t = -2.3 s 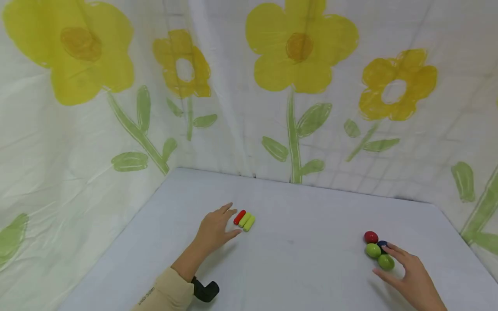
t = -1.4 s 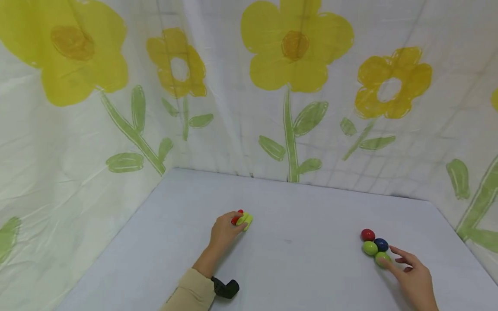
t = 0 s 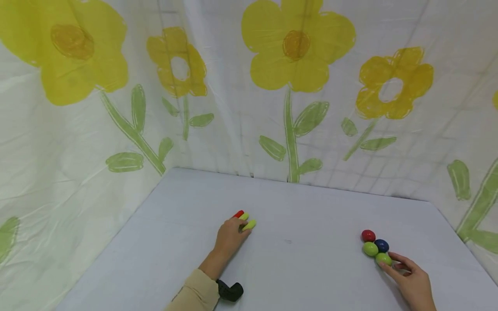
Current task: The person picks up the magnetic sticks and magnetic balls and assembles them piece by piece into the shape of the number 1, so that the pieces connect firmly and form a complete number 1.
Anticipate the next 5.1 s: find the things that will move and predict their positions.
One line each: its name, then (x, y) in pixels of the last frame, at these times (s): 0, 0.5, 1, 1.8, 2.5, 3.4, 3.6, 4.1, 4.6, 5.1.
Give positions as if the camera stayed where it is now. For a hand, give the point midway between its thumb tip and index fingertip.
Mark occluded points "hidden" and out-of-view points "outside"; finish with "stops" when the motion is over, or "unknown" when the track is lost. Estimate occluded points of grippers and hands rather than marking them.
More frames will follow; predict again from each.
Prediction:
yellow-green magnetic stick: (249, 225) (250, 226) (258, 228) (270, 234) (286, 239) stops
green magnetic ball: (383, 260) (383, 260) (383, 260) (383, 260) (383, 260) (383, 260) (384, 260) (378, 256) (361, 247) (339, 233)
left hand: (246, 228) (247, 229) (254, 231) (265, 236) (282, 240) (285, 241) stops
right hand: (383, 257) (384, 258) (384, 258) (382, 259) (381, 258) (384, 259) (384, 260) (377, 256) (358, 246) (336, 234)

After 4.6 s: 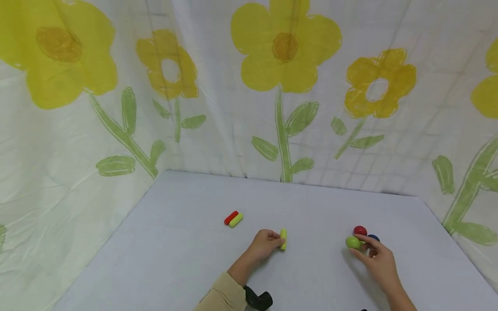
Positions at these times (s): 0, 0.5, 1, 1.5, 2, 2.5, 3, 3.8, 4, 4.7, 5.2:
green magnetic ball: (353, 243) (332, 230) (314, 223) (298, 220) (289, 221) (285, 222) (283, 224) stops
right hand: (350, 242) (329, 231) (311, 223) (295, 220) (285, 220) (281, 223) stops

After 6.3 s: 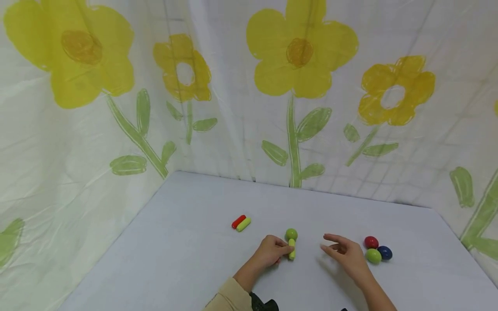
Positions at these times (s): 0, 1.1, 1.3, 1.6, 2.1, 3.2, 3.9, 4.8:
green magnetic ball: (373, 256) (373, 256) (373, 256) (373, 255) (373, 255) (371, 260) (369, 262) (366, 263)
right hand: (320, 241) (369, 250) (373, 250) (376, 253) (373, 255) (369, 261) (368, 262) (365, 264)

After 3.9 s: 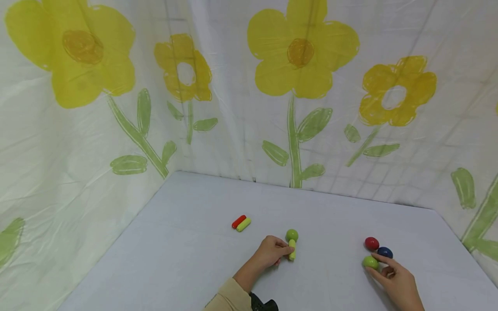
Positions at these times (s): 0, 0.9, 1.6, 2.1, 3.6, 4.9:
green magnetic ball: (370, 263) (366, 264) (358, 266) (355, 266) (334, 265) (298, 267)
right hand: (369, 263) (365, 265) (357, 266) (353, 267) (331, 267) (294, 267)

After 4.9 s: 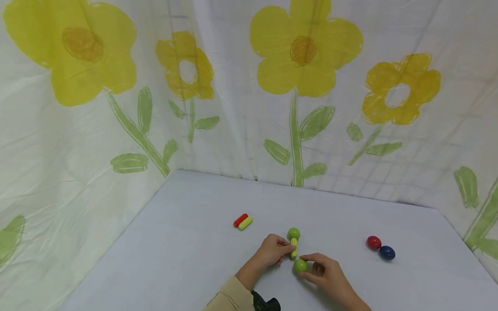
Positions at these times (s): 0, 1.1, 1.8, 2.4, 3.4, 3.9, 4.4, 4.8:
left hand: (291, 250) (291, 251) (291, 250) (291, 250) (249, 219) (245, 220) stops

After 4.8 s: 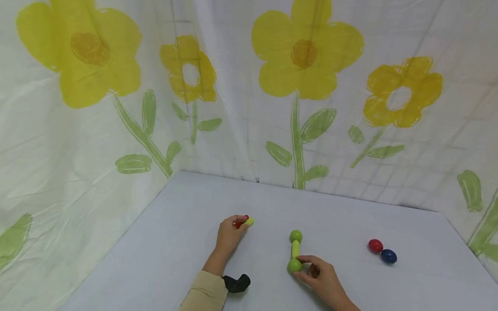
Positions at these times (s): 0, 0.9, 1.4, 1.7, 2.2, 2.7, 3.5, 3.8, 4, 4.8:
yellow-green magnetic stick: (295, 250) (295, 250) (295, 250) (295, 249) (294, 247) (295, 243) (295, 236) stops
yellow-green magnetic stick: (247, 223) (249, 227) (250, 227) (250, 228) (257, 229) (263, 234) (275, 244) (278, 250) (279, 255) (283, 260)
green magnetic ball: (296, 236) (296, 236) (296, 236) (296, 236) (295, 234) (295, 231) (295, 225) stops
green magnetic ball: (294, 266) (294, 266) (294, 266) (294, 266) (293, 264) (294, 259) (294, 251) stops
left hand: (245, 223) (246, 228) (247, 228) (247, 229) (254, 230) (261, 234) (272, 244) (276, 250) (278, 255) (282, 261)
right hand: (292, 266) (292, 266) (292, 266) (292, 266) (291, 265) (292, 260) (292, 252) stops

